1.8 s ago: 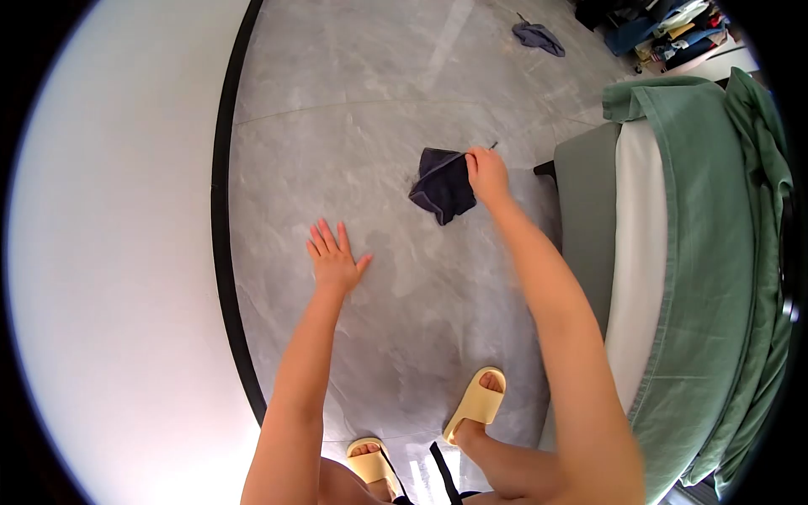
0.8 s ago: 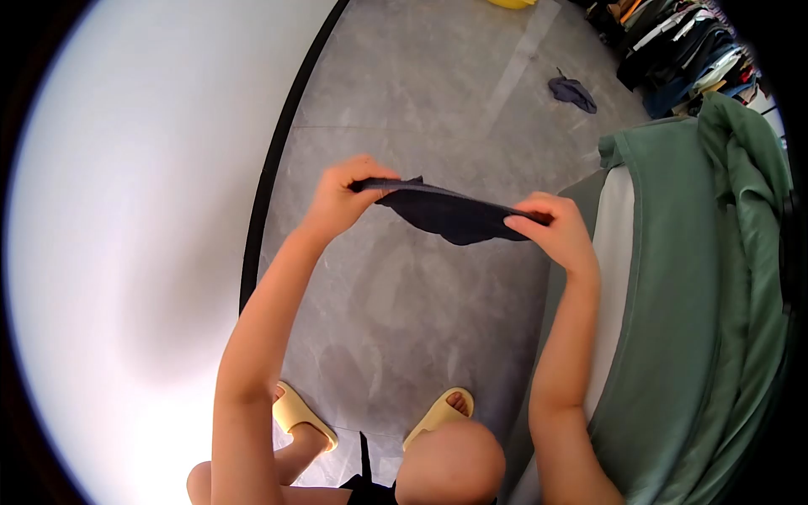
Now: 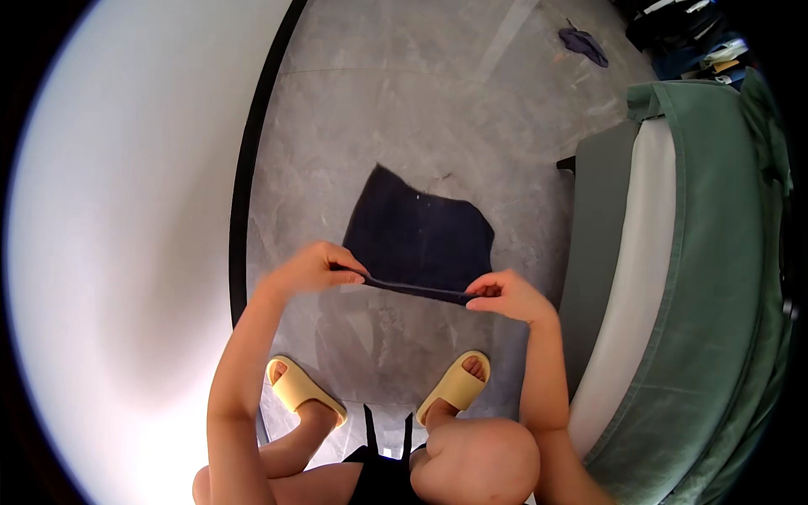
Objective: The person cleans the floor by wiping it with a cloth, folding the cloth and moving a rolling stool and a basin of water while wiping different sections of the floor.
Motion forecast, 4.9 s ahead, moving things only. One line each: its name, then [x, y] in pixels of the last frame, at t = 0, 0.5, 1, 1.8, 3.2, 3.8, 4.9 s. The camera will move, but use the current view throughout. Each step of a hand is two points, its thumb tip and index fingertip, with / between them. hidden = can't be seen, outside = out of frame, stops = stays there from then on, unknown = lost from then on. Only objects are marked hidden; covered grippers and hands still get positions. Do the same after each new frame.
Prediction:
dark navy cloth: [419, 240] [420, 238] [378, 224] [457, 156] [447, 168] [460, 245] [493, 101]
left hand: [359, 278]/[364, 271] [350, 209]/[347, 189] [306, 247]/[306, 234] [304, 256]/[309, 245] [379, 180]/[402, 172] [437, 258]/[463, 262] [493, 133]/[506, 117]
right hand: [471, 304]/[470, 293] [481, 246]/[494, 235] [368, 251]/[363, 224] [444, 187]/[440, 162] [431, 198]/[428, 174] [493, 255]/[494, 237] [465, 239]/[484, 231]

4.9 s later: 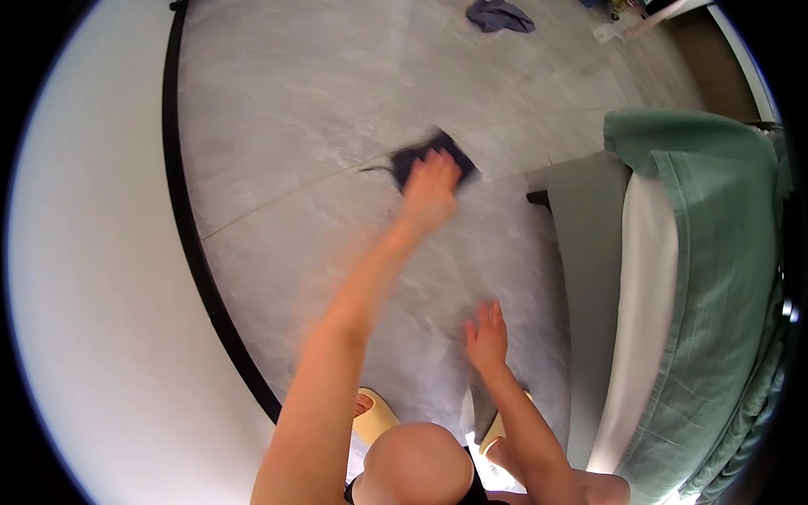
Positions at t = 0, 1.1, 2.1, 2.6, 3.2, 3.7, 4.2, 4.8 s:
dark navy cloth: [432, 160] [376, 238] [276, 218] [217, 245] [213, 205] [293, 183] [279, 212] [358, 134]
left hand: [449, 201]/[454, 172] [377, 275]/[394, 254] [313, 215]/[275, 204] [238, 231]/[208, 228] [238, 196]/[210, 185] [292, 190]/[296, 168] [286, 217]/[271, 194] [260, 293]/[248, 268]
right hand: [469, 325]/[483, 305] [465, 330]/[484, 304] [398, 272]/[397, 242] unknown

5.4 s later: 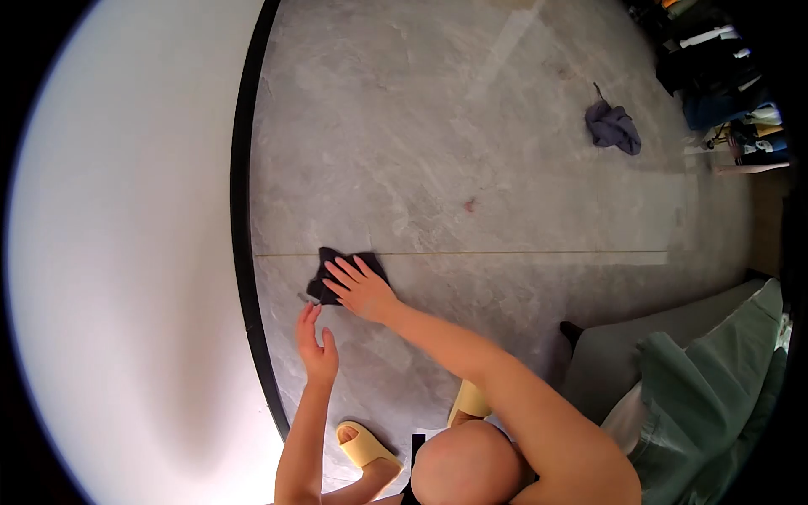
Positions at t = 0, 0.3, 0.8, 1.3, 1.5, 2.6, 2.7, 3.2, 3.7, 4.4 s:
dark navy cloth: [345, 275] [430, 152] [374, 318] [520, 161] [532, 151] [505, 107] [515, 96] [460, 163] [400, 103] [427, 49]
left hand: [323, 331]/[320, 308] [322, 329]/[322, 308] [331, 346]/[329, 326] [324, 322]/[328, 303] [340, 304]/[346, 287] [400, 165]/[392, 163] [429, 131]/[431, 125] [462, 204]/[484, 182] [411, 142]/[419, 111] [446, 72]/[438, 46]
right hand: [346, 296]/[334, 274] [422, 170]/[421, 149] [381, 334]/[370, 315] [512, 167]/[514, 150] [511, 155]/[524, 137] [490, 120]/[486, 103] [494, 112]/[492, 96] [515, 171]/[514, 151] [487, 153]/[494, 131] [480, 147]/[484, 127]

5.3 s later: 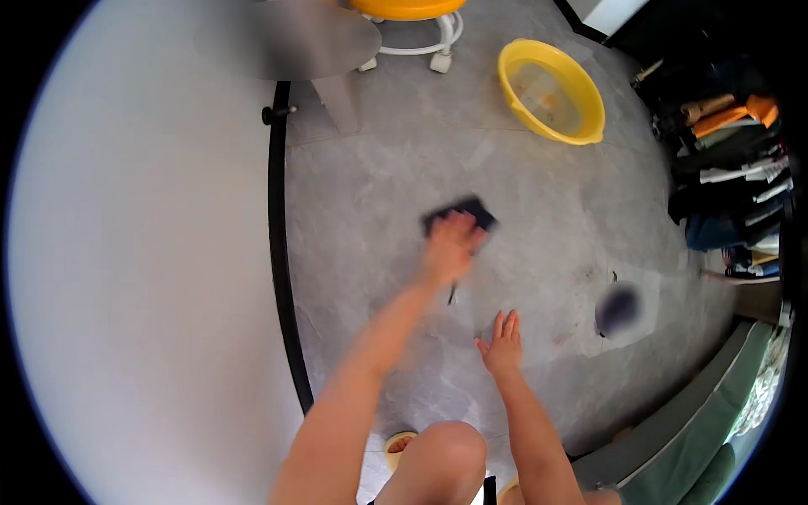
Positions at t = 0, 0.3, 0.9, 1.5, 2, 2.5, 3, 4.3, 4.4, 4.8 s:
dark navy cloth: [458, 221] [308, 214] [445, 221] [526, 258] [525, 307] [546, 358] [584, 294] [595, 216] [591, 201] [532, 361]
purple-grey cloth: [617, 309] [617, 309] [617, 309] [617, 309] [618, 309] [624, 323] [627, 324] [625, 312] [625, 308] [619, 309]
left hand: [463, 251]/[472, 222] [337, 222]/[316, 200] [463, 246]/[462, 217] [513, 281]/[529, 259] [509, 329]/[524, 311] [537, 369]/[551, 364] [562, 316]/[586, 307] [592, 240]/[604, 228] [587, 221]/[601, 210] [522, 371]/[538, 369]
right hand: [477, 341]/[504, 312] [476, 344]/[501, 315] [474, 340]/[499, 313] [528, 364]/[523, 354] [614, 318]/[619, 303] [634, 331]/[638, 328] [638, 334]/[640, 332] [637, 320]/[640, 316] [637, 316]/[640, 313] [633, 316]/[634, 312]

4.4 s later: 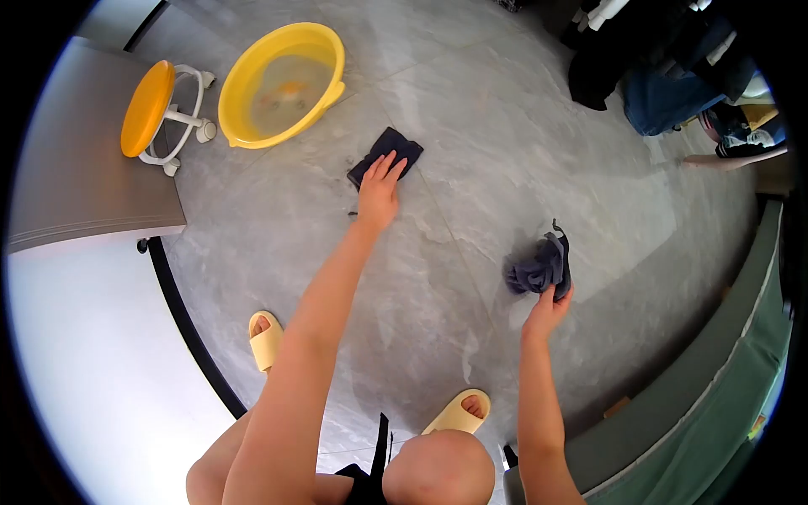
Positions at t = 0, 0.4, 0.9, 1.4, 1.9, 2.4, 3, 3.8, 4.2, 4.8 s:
dark navy cloth: [385, 159] [400, 371] [353, 182] [283, 218] [330, 157] [374, 169] [368, 270] [349, 226] [309, 172] [344, 242]
purple-grey cloth: [540, 268] [526, 273] [508, 248] [506, 248] [506, 245] [503, 244] [497, 246] [496, 256] [491, 249] [492, 251]
left hand: [396, 186]/[408, 161] [386, 384]/[407, 379] [353, 217]/[369, 198] [287, 230]/[277, 212] [320, 141]/[321, 139] [370, 189]/[390, 180] [355, 280]/[375, 269] [331, 239]/[343, 219] [317, 185]/[300, 157] [328, 240]/[356, 235]
right hand: [553, 282]/[562, 272] [541, 285]/[549, 274] [515, 261]/[525, 246] [511, 259]/[523, 244] [510, 256]/[519, 240] [509, 256]/[517, 238] [501, 256]/[508, 236] [503, 263]/[509, 245] [495, 256]/[505, 241] [495, 261]/[505, 246]

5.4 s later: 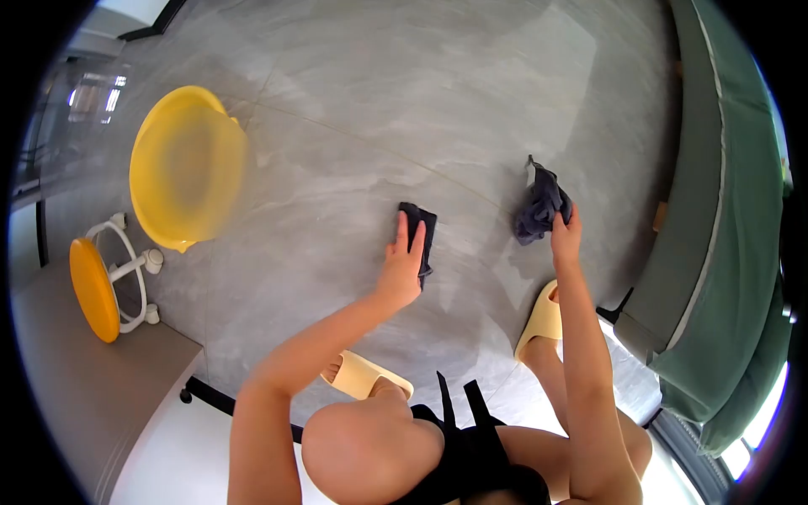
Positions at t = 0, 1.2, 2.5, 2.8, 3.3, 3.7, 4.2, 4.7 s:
dark navy cloth: [415, 237] [333, 244] [213, 169] [213, 169] [213, 169] [213, 169] [213, 169] hidden
purple-grey cloth: [542, 206] [482, 191] [591, 205] [561, 232] [487, 268] [367, 219] [427, 217] [469, 313]
left hand: [412, 271]/[420, 224] [319, 249]/[310, 239] [566, 179]/[555, 180] [524, 198]/[519, 187] [398, 206]/[406, 202] [339, 190]/[349, 184] [298, 255]/[305, 244] [301, 349]/[304, 341]
right hand: [556, 212]/[558, 199] [497, 196]/[497, 184] [649, 213]/[641, 214] [560, 245]/[571, 222] [437, 274]/[458, 255] [390, 224]/[391, 204] [453, 237]/[430, 222] [490, 320]/[477, 335]

